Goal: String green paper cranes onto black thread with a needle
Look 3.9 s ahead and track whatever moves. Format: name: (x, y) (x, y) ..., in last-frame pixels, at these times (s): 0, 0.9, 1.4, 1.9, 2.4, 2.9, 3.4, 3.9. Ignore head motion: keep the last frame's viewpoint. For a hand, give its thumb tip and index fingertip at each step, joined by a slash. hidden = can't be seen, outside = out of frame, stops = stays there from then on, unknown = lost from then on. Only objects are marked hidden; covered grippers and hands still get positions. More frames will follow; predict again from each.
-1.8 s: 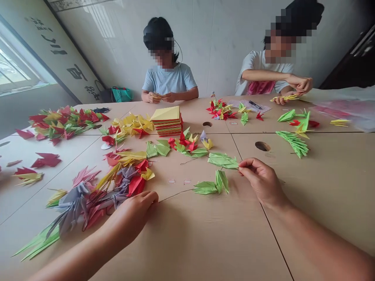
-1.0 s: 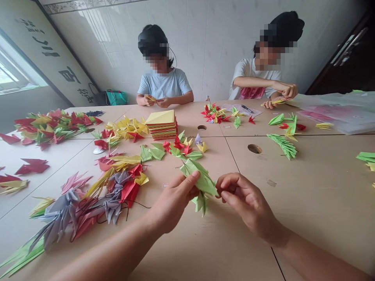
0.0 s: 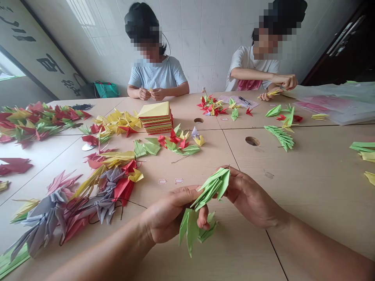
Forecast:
green paper cranes strung on black thread: (205, 205) (199, 204) (205, 197) (204, 182) (204, 187) (200, 190) (192, 192) (190, 196)
left hand: (203, 188)/(210, 202) (196, 177)/(214, 195) (206, 187)/(206, 189) (198, 181)/(195, 182) (195, 183)/(192, 170) (165, 213)/(184, 185) (155, 213)/(172, 196) (183, 165)/(185, 157)
right hand: (223, 176)/(218, 182) (224, 170)/(220, 179) (222, 176)/(218, 178) (232, 168)/(223, 162) (229, 172)/(221, 160) (225, 182)/(216, 184) (215, 197)/(200, 186) (212, 199)/(201, 181)

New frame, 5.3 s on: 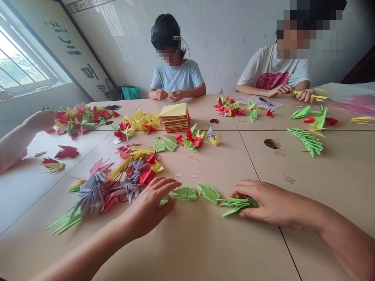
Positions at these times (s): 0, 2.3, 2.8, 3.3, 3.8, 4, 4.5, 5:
green paper cranes strung on black thread: (214, 197) (230, 217) (225, 219) (211, 214) (188, 186) (185, 184) (200, 195) (181, 184)
long metal needle: (196, 159) (196, 159) (196, 159) (195, 154) (193, 148) (194, 152) (198, 164) (194, 162)
right hand: (243, 210)/(234, 208) (263, 246)/(254, 229) (207, 171)/(205, 170) (187, 161)/(189, 159) (192, 151)/(192, 155) (177, 173)/(178, 176) (197, 169)/(199, 176) (190, 162)/(181, 165)

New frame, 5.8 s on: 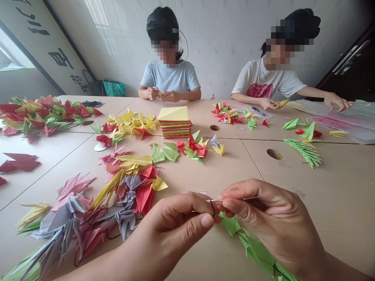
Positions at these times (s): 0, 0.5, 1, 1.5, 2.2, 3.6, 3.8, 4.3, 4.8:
green paper cranes strung on black thread: (252, 248) (250, 247) (247, 242) (245, 242) (246, 242) (225, 222) (241, 234) (238, 235) (226, 241)
long metal needle: (231, 200) (227, 203) (240, 201) (242, 200) (243, 199) (205, 175) (212, 192) (217, 181) (226, 229)
left hand: (212, 215)/(217, 231) (210, 222)/(223, 226) (198, 191)/(201, 207) (200, 199)/(203, 185) (211, 208)/(206, 224) (186, 185)/(181, 197) (189, 197)/(186, 208) (191, 187)/(185, 199) (208, 206)/(208, 219)
right hand: (221, 203)/(225, 204) (227, 202)/(236, 214) (230, 203)/(238, 211) (228, 202)/(237, 209) (227, 206)/(228, 203) (215, 209)/(226, 227) (225, 185)/(228, 197) (208, 204)/(220, 215) (195, 218)/(211, 225)

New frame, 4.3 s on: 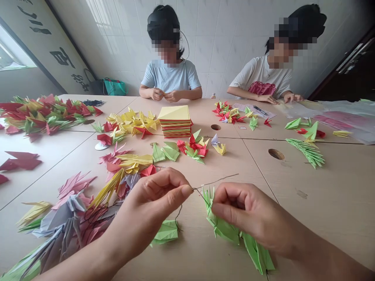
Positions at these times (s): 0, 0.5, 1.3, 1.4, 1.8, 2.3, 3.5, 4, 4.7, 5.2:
green paper cranes strung on black thread: (239, 236) (226, 242) (234, 236) (232, 239) (244, 242) stops
single green paper crane: (165, 233) (165, 233) (165, 233) (165, 233) (170, 238) (280, 207) (237, 188) (240, 195) (247, 199) (251, 203)
long metal needle: (218, 181) (227, 230) (249, 178) (252, 167) (244, 181) hidden (264, 159) (253, 154) (245, 164) (237, 158)
left hand: (191, 186)/(185, 199) (208, 206)/(208, 219) (208, 202)/(206, 210) (195, 195)/(196, 198) (172, 241)/(178, 226) (221, 214)/(266, 211) (221, 188)/(223, 175) (210, 201)/(228, 178) (232, 193)/(216, 190) (231, 205)/(238, 218)
right hand: (208, 204)/(220, 215) (195, 218)/(211, 226) (235, 187)/(233, 192) (242, 176)/(241, 183) (252, 186)/(240, 170) (265, 190)/(248, 217) (239, 203)/(230, 180) (239, 196)/(223, 182) (233, 187)/(233, 200) (237, 179)/(239, 191)

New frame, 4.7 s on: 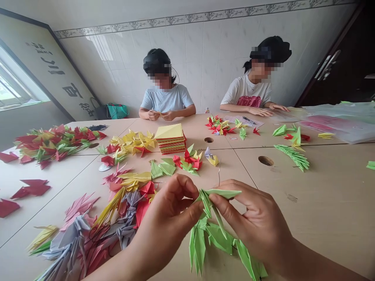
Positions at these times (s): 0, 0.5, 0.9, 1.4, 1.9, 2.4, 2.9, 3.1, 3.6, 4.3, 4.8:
single green paper crane: (210, 201) (210, 204) (211, 212) (205, 210) (176, 184) (182, 189) (201, 210) (194, 211) (188, 197) (198, 198) (202, 201)
long metal needle: (219, 175) (213, 171) (220, 167) (223, 167) (201, 197) (202, 203) hidden hidden hidden hidden hidden
left hand: (207, 200)/(197, 198) (206, 209)/(211, 218) (209, 219)/(209, 211) (199, 220)/(207, 185) (167, 202)/(172, 153) (170, 207)/(181, 159) (196, 227)/(204, 177) (199, 230)/(207, 182) (192, 212)/(200, 172) (191, 214)/(204, 172) (195, 217)/(205, 176)
right hand: (210, 194)/(212, 206) (213, 188)/(216, 198) (215, 189)/(225, 199) (224, 179)/(221, 184) (215, 215)/(212, 215) (216, 214)/(211, 221) (211, 206)/(211, 220) (211, 207)/(214, 223) (210, 213)/(208, 204) (218, 219)/(219, 209) (222, 223)/(222, 212)

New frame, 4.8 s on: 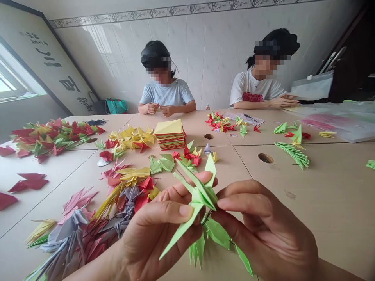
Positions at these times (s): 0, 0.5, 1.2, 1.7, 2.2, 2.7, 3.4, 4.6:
single green paper crane: (202, 197) (205, 201) (205, 211) (206, 208) (206, 203) (200, 188) (190, 181) (192, 182)
left hand: (194, 212)/(205, 171) (197, 218)/(211, 177) (201, 234)/(214, 180) (199, 228)/(215, 181) (207, 214)/(212, 181) (204, 198)/(205, 175) (192, 188)/(192, 167) (195, 190)/(194, 168)
right hand: (220, 218)/(222, 208) (216, 209)/(233, 203) (226, 211)/(249, 208) (218, 212)/(238, 206) (229, 210)/(226, 179) (227, 180)/(222, 172) (205, 195)/(200, 201) (217, 197)/(206, 197)

